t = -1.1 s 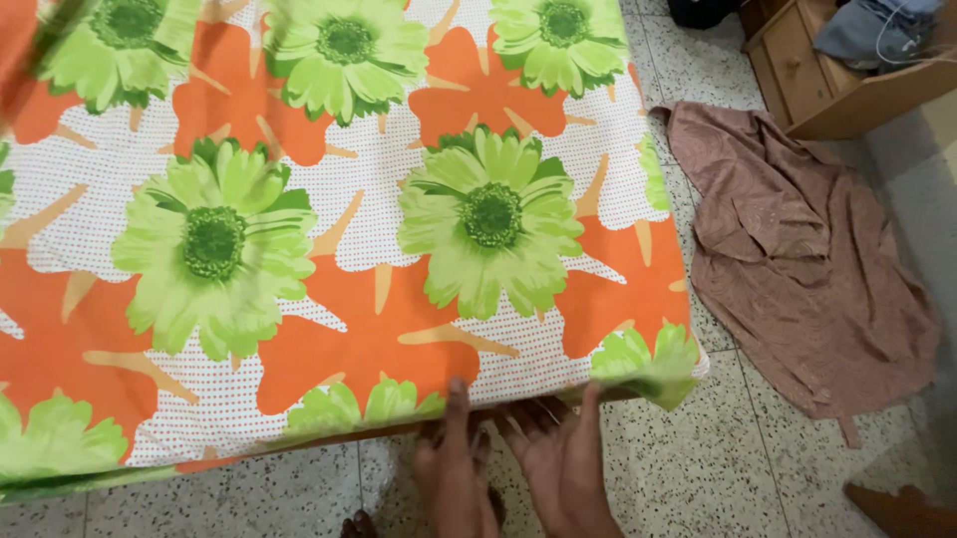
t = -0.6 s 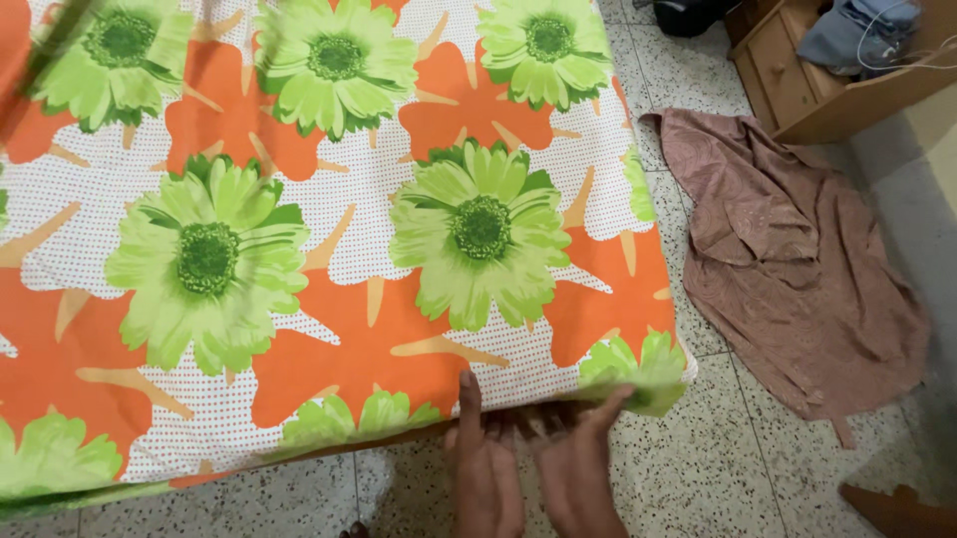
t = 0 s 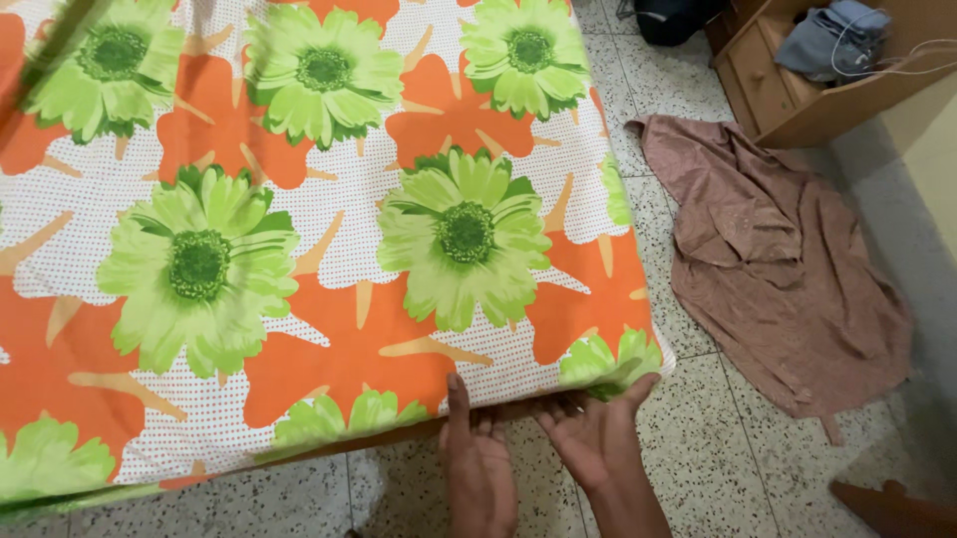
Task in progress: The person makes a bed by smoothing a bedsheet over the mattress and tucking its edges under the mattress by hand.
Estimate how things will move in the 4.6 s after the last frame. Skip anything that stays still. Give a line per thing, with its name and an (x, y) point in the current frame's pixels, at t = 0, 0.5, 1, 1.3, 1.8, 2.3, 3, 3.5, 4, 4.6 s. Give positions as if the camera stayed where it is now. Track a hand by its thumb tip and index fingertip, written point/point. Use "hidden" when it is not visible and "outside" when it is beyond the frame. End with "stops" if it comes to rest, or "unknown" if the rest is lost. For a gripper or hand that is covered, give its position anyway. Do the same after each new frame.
floral bedsheet: (311, 227) (318, 234) (333, 228) (348, 225) (337, 218) (312, 233) (215, 245) (90, 271) (79, 260) (79, 261)
left hand: (450, 388)/(466, 369) (448, 377)/(472, 363) (510, 369)/(517, 361) (528, 384)/(535, 372) (545, 480)/(520, 488) (419, 361)/(399, 337) (300, 353)/(289, 309) (116, 492)/(55, 489) (82, 511)/(89, 496) outside/(56, 520)
right hand: (656, 370)/(575, 358) (660, 379)/(570, 368) (698, 376)/(607, 360) (683, 393)/(617, 396) (664, 328)/(632, 333) (647, 324)/(651, 313) (332, 467)/(310, 361) (294, 473)/(270, 366) (277, 474)/(243, 376) (263, 498)/(255, 391)

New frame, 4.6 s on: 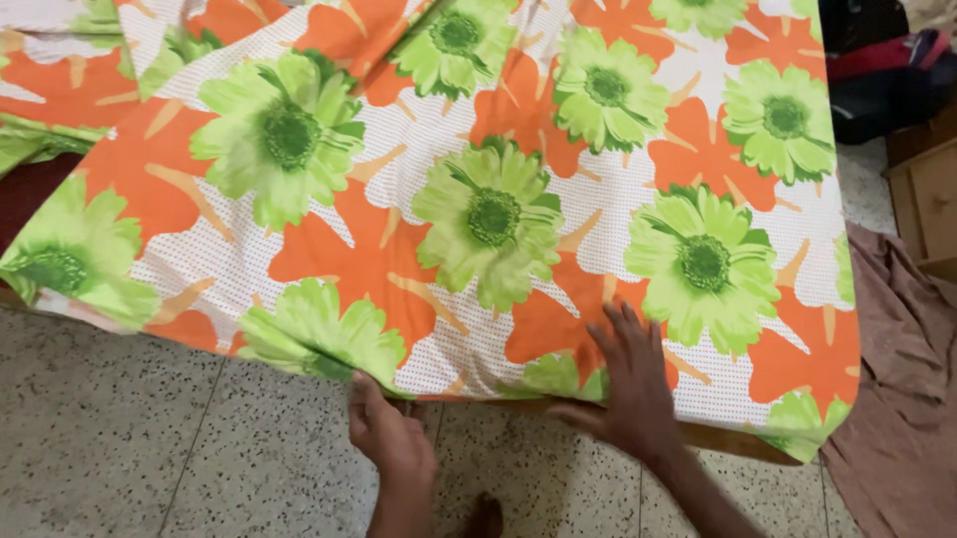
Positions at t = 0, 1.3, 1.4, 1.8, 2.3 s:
floral bedsheet: (471, 194) (452, 195) stops
left hand: (359, 383)/(373, 378) (221, 351)/(243, 336) (218, 356)/(238, 342) (134, 307)/(157, 302) (45, 266)/(84, 256)
right hand: (553, 414)/(582, 330) (480, 395)/(474, 388) (485, 396)/(477, 388) (501, 387)/(491, 385) (527, 392)/(512, 372)

